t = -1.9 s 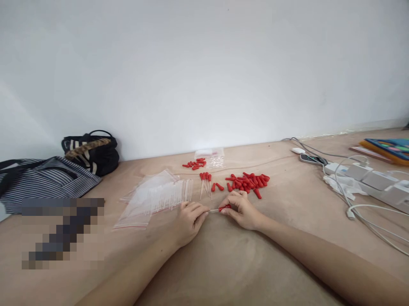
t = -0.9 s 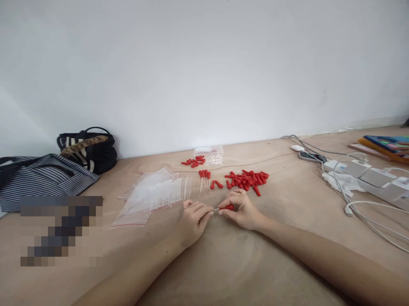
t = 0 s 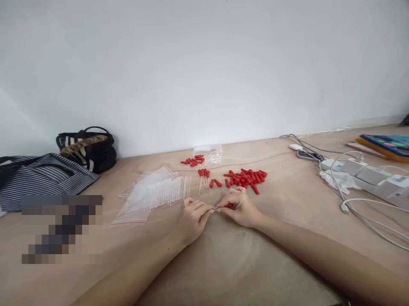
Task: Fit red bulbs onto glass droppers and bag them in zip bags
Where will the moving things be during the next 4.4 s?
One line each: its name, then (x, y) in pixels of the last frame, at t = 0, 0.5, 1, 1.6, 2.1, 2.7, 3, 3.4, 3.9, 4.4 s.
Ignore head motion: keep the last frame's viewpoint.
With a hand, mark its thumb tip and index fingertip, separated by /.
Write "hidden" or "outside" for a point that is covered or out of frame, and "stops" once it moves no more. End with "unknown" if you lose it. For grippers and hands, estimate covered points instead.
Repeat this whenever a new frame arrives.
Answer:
red rubber bulb: (228, 206) (217, 195) (197, 175) stops
glass dropper tube: (215, 209) (207, 200) (202, 193) (196, 186) stops
red rubber bulb: (218, 183) (218, 183) (218, 183) (218, 183) (218, 182) (227, 198) (225, 201) (224, 203) (224, 205) (225, 207)
glass dropper tube: hidden hidden hidden hidden hidden (206, 200) (212, 203) (214, 205) stops
left hand: (211, 210)/(214, 212) (202, 203)/(205, 205) (195, 180)/(195, 182) (187, 185)/(186, 185) (192, 182)/(188, 185) (201, 202)/(204, 205) (204, 206)/(210, 205) (207, 208)/(213, 206) (209, 209)/(214, 209) (210, 211)/(214, 210)
right hand: (215, 211)/(216, 212) (227, 203)/(226, 192) (236, 190)/(233, 188) (223, 187)/(223, 187) (219, 182)/(222, 186) (229, 200)/(223, 198) (222, 204)/(220, 205) (221, 207)/(218, 207) (219, 207)/(218, 208) (218, 210)/(217, 209)

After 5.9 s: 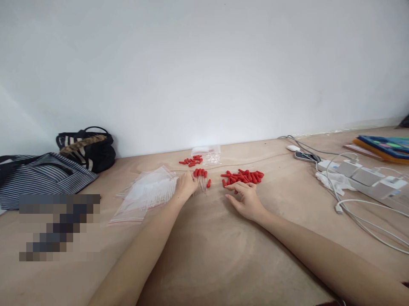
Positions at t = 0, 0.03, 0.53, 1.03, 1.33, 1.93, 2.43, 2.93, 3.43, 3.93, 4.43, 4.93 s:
red rubber bulb: (209, 184) (209, 184) (209, 184) (211, 183) (211, 184) (229, 204) (224, 202) (220, 206) (222, 209) (220, 210) (220, 209) (218, 207)
glass dropper tube: hidden hidden hidden hidden (182, 181) (203, 207) (210, 204) (212, 207) (214, 210) (212, 210) stops
left hand: (195, 179)/(194, 180) (195, 179)/(194, 180) (187, 185)/(183, 187) (189, 185)/(186, 190) (184, 182)/(181, 188) (195, 210)/(197, 214) (206, 205)/(209, 208) (208, 208)/(211, 211) (209, 212)/(212, 214) (208, 212)/(211, 214) (208, 211)/(212, 214) (207, 211)/(209, 212)
right hand: (228, 195)/(225, 190) (228, 196)/(225, 190) (219, 190)/(214, 187) (209, 185)/(211, 184) (212, 187)/(210, 185) (236, 206)/(228, 205) (223, 202)/(222, 203) (219, 207)/(217, 209) (217, 214)/(218, 213) (215, 214)/(216, 214) (211, 212)/(217, 214) (214, 211)/(214, 208)

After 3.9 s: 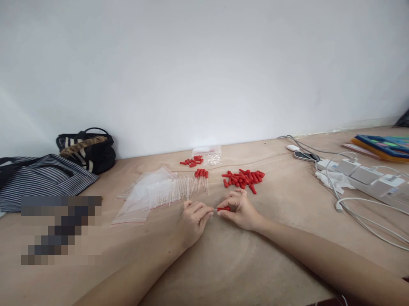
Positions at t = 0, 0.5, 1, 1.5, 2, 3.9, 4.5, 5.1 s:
red rubber bulb: (223, 209) (223, 208) (221, 206) (223, 208) (187, 185) hidden hidden hidden
red rubber bulb: (226, 184) (226, 184) (226, 184) (226, 184) (226, 184) (226, 191) (226, 206) (220, 206)
glass dropper tube: hidden hidden hidden hidden hidden (190, 177) (207, 210) (210, 209)
left hand: (211, 212)/(213, 213) (210, 211)/(214, 214) (209, 211)/(211, 212) (211, 210)/(214, 216) (192, 187)/(195, 186) (191, 179)/(190, 185) (204, 213)/(203, 212) (205, 210)/(204, 213)
right hand: (217, 214)/(218, 214) (213, 212)/(219, 213) (216, 211)/(216, 208) (214, 213)/(214, 212) (229, 193)/(228, 184) (231, 192)/(228, 193) (226, 209)/(224, 206) (219, 208)/(216, 209)

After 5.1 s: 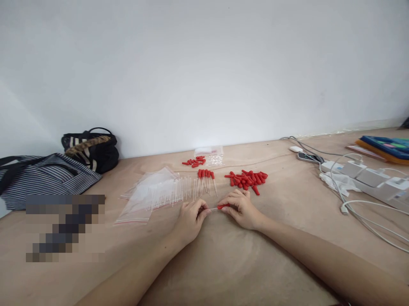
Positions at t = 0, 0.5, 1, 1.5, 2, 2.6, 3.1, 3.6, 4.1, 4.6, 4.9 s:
red rubber bulb: (222, 207) (226, 209) (226, 210) (226, 210) (225, 207) (195, 183) (198, 175) stops
glass dropper tube: (212, 209) (216, 210) (216, 211) (215, 211) (215, 210) hidden hidden hidden (207, 189) stops
glass dropper tube: hidden hidden hidden hidden hidden hidden hidden hidden hidden (198, 191) (205, 204)
left hand: (208, 210)/(206, 214) (212, 212)/(213, 216) (213, 213)/(213, 218) (213, 212)/(213, 217) (213, 210)/(214, 215) (197, 185)/(200, 181) (199, 181)/(200, 180) (201, 177)/(200, 178) (199, 184)/(195, 188) (195, 191)/(192, 195) (199, 208)/(198, 212)
right hand: (222, 208)/(218, 209) (220, 213)/(220, 215) (219, 214)/(219, 215) (221, 214)/(220, 213) (218, 213)/(219, 206) (232, 197)/(230, 193) (232, 200)/(229, 199) (232, 201)/(230, 200) (232, 200)/(231, 202) (238, 192)/(237, 196) (241, 182)/(242, 180)

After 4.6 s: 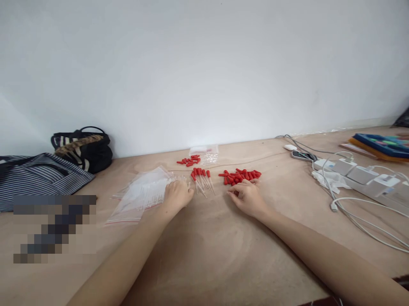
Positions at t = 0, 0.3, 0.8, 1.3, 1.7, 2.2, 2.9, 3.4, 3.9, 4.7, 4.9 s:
red rubber bulb: hidden hidden (231, 182) (217, 209) (213, 209) (213, 210) (216, 210) (216, 209) (205, 190) (188, 178) (189, 178)
glass dropper tube: (191, 190) (197, 204) (201, 215) (200, 214) (202, 212) (203, 213) (206, 213) (205, 212) (196, 199) (189, 193) (191, 191)
left hand: (188, 190)/(185, 194) (191, 207)/(190, 212) (198, 216)/(199, 217) (198, 213)/(198, 215) (198, 212)/(202, 216) (200, 212)/(202, 216) (204, 213)/(205, 216) (206, 213)/(208, 217) (196, 201)/(200, 201) (192, 182)/(191, 183) (186, 183)/(186, 185)
right hand: (230, 191)/(230, 195) (234, 181)/(235, 179) (232, 180)/(229, 179) (220, 215)/(217, 208) (214, 212)/(212, 211) (214, 214)/(211, 214) (212, 215)/(214, 213) (210, 214)/(211, 212) (219, 202)/(218, 193) (223, 199)/(221, 196) (222, 200)/(220, 197)

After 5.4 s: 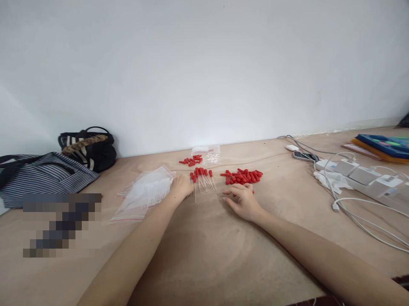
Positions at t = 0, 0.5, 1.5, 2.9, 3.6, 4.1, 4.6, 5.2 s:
red rubber bulb: hidden (239, 179) (221, 203) (220, 208) (220, 208) (222, 203) (187, 186) (192, 177)
glass dropper tube: hidden (204, 204) (210, 209) (211, 209) (210, 209) (212, 206) (201, 198) (192, 191)
left hand: (189, 186)/(189, 187) (196, 206)/(194, 210) (203, 209)/(203, 213) (205, 211)/(207, 214) (206, 210)/(209, 213) (208, 207)/(212, 209) (191, 187)/(193, 193) (193, 177)/(191, 182)
right hand: (225, 198)/(224, 197) (237, 179)/(237, 177) (222, 208)/(221, 199) (216, 210)/(216, 212) (212, 213)/(210, 208) (215, 207)/(214, 206) (221, 200)/(220, 186) (226, 194)/(225, 188)

